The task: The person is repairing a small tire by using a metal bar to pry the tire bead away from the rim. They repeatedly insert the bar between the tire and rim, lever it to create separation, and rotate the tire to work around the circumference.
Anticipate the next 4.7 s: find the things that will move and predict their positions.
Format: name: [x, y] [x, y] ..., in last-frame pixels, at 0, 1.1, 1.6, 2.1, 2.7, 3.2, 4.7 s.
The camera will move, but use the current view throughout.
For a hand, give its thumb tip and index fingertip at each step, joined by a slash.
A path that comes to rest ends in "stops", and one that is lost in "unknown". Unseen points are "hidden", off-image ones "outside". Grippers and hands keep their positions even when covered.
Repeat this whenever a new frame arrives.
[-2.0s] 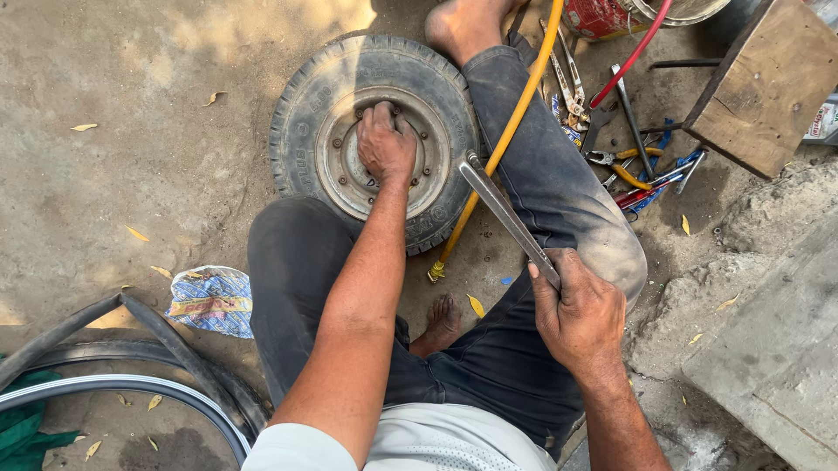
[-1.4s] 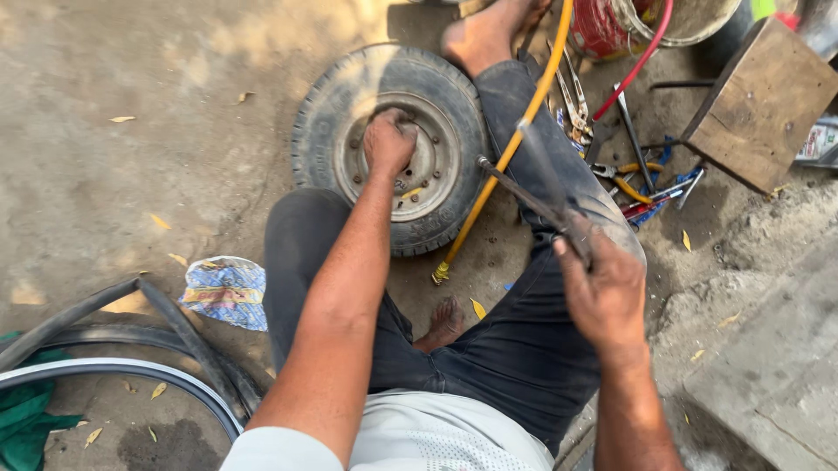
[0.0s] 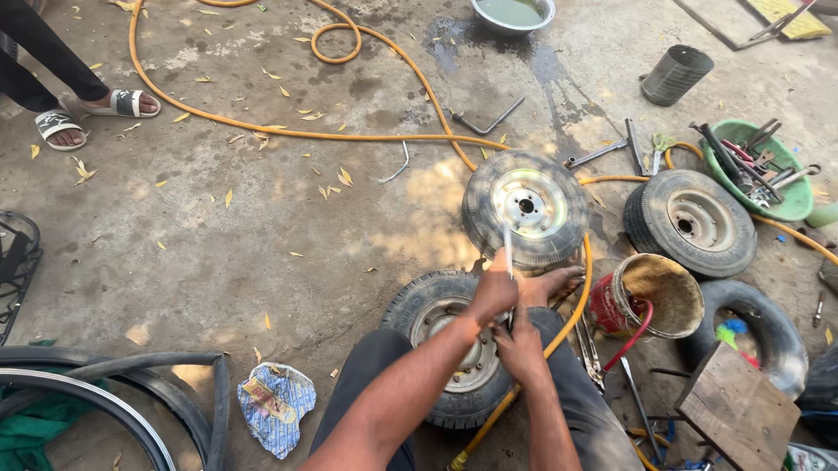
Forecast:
T-shaped socket wrench with silver metal bar: [509, 281] [513, 276] [517, 302] [449, 294] [517, 294] [525, 272] [502, 294]
left hand: [514, 276]/[510, 257] [465, 286]/[468, 279] [495, 315]/[481, 302] [511, 212]/[505, 178] [485, 348]/[496, 313] [468, 240]/[469, 229] [453, 227]/[439, 231]
right hand: [495, 326]/[507, 300] [567, 275]/[570, 288] [572, 257]/[575, 263] [433, 325]/[425, 334] [576, 311]/[574, 309] [582, 272]/[585, 277] [552, 308]/[557, 318]

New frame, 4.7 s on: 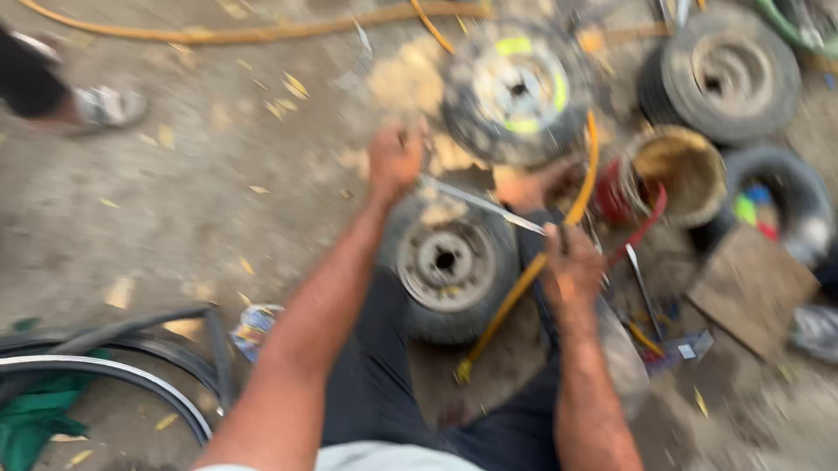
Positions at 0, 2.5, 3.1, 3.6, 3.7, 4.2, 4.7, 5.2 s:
T-shaped socket wrench with silver metal bar: [487, 207] [478, 167] [577, 270] [561, 284] [556, 281] [554, 276] [555, 270] [556, 281]
right hand: [543, 223]/[548, 232] [606, 183]/[595, 204] [556, 269]/[576, 278] [547, 279]/[554, 278] [539, 275]/[550, 277] [529, 262]/[549, 269] [524, 252]/[549, 260] [526, 258]/[551, 268]

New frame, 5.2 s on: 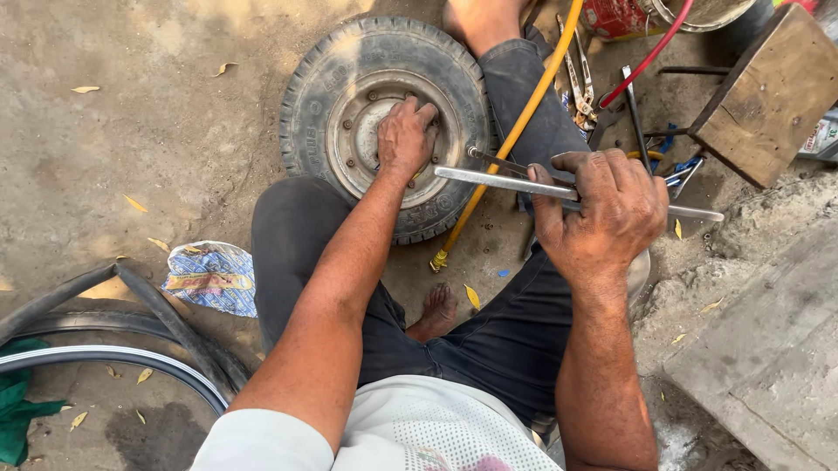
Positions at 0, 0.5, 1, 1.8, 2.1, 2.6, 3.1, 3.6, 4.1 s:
T-shaped socket wrench with silver metal bar: [570, 194] [573, 192] [575, 194] [570, 204] [568, 194] [534, 133] [471, 57] [510, 20] [475, 55]
left hand: [434, 129]/[431, 117] [437, 131]/[434, 115] [439, 133]/[432, 116] [432, 126]/[428, 99] [389, 111]/[383, 98] [378, 87]/[371, 84] [373, 71]/[366, 52] [485, 175]/[451, 124] outside
right hand: [528, 166]/[563, 174] [527, 164]/[564, 176] [533, 166]/[566, 177] [553, 197]/[564, 184] [557, 196]/[564, 183] [538, 145]/[512, 132] [460, 99]/[448, 83] outside [573, 55]/[561, 50]

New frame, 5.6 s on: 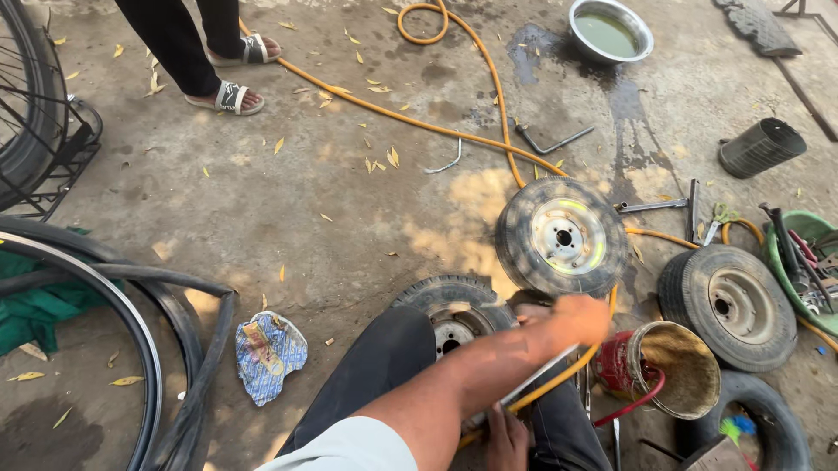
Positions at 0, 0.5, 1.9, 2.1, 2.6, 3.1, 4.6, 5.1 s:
T-shaped socket wrench with silver metal bar: [540, 375] [554, 389] [539, 405] [556, 420] [560, 362] [557, 385] [540, 418] [530, 408]
left hand: [602, 330]/[590, 329] [487, 405]/[483, 390] [510, 447]/[531, 421] [535, 461]/[553, 419] [544, 293]/[548, 291] [558, 306]/[552, 302] [483, 461]/[515, 428] [485, 402]/[470, 367]
right hand: [499, 411]/[485, 406] [611, 406]/[598, 405] [536, 377]/[554, 364] [574, 344]/[582, 345] [573, 408]/[607, 410] [552, 446]/[584, 465] [543, 420]/[564, 394] [531, 408]/[575, 401]

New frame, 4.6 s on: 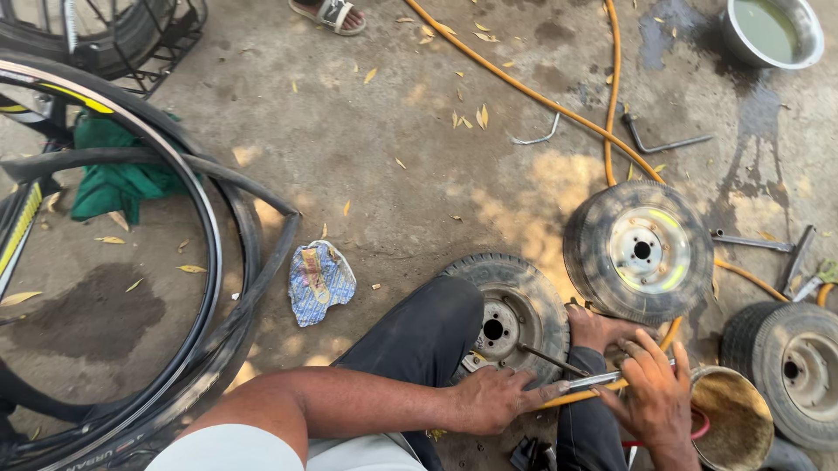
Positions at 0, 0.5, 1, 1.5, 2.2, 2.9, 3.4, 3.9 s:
T-shaped socket wrench with silver metal bar: [592, 381] [584, 369] [572, 347] [563, 356] [563, 347] [582, 358] [605, 352] [580, 334]
left hand: [526, 407]/[565, 384] [541, 356]/[530, 319] [539, 312]/[531, 313] [483, 347]/[488, 326] [358, 317]/[370, 329] [359, 300]/[355, 308] [426, 302]/[418, 295] [605, 355]/[626, 318]
right hand: [592, 383]/[622, 363] [583, 369]/[630, 372] [586, 362]/[619, 378] [571, 359]/[608, 353] [572, 356]/[603, 367] [579, 360]/[613, 368] [597, 353]/[641, 355] [581, 358]/[603, 340]

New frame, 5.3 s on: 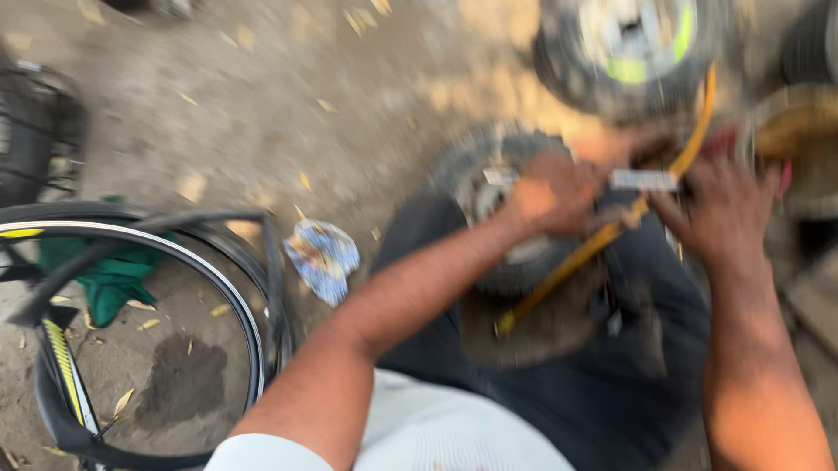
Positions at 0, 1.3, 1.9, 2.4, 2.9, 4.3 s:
T-shaped socket wrench with silver metal bar: [615, 179] [586, 91] [571, 93] [587, 107] [599, 108] [571, 105]
left hand: [627, 211]/[601, 168] [419, 156]/[410, 155] [498, 174]/[490, 166] [590, 60]/[555, 66] [598, 53]/[571, 53] [437, 157]/[431, 151]
right hand: [644, 192]/[675, 173] [587, 110]/[614, 103] [557, 109]/[599, 113] [612, 132]/[638, 148] [617, 141]/[642, 157] [553, 123]/[590, 111]

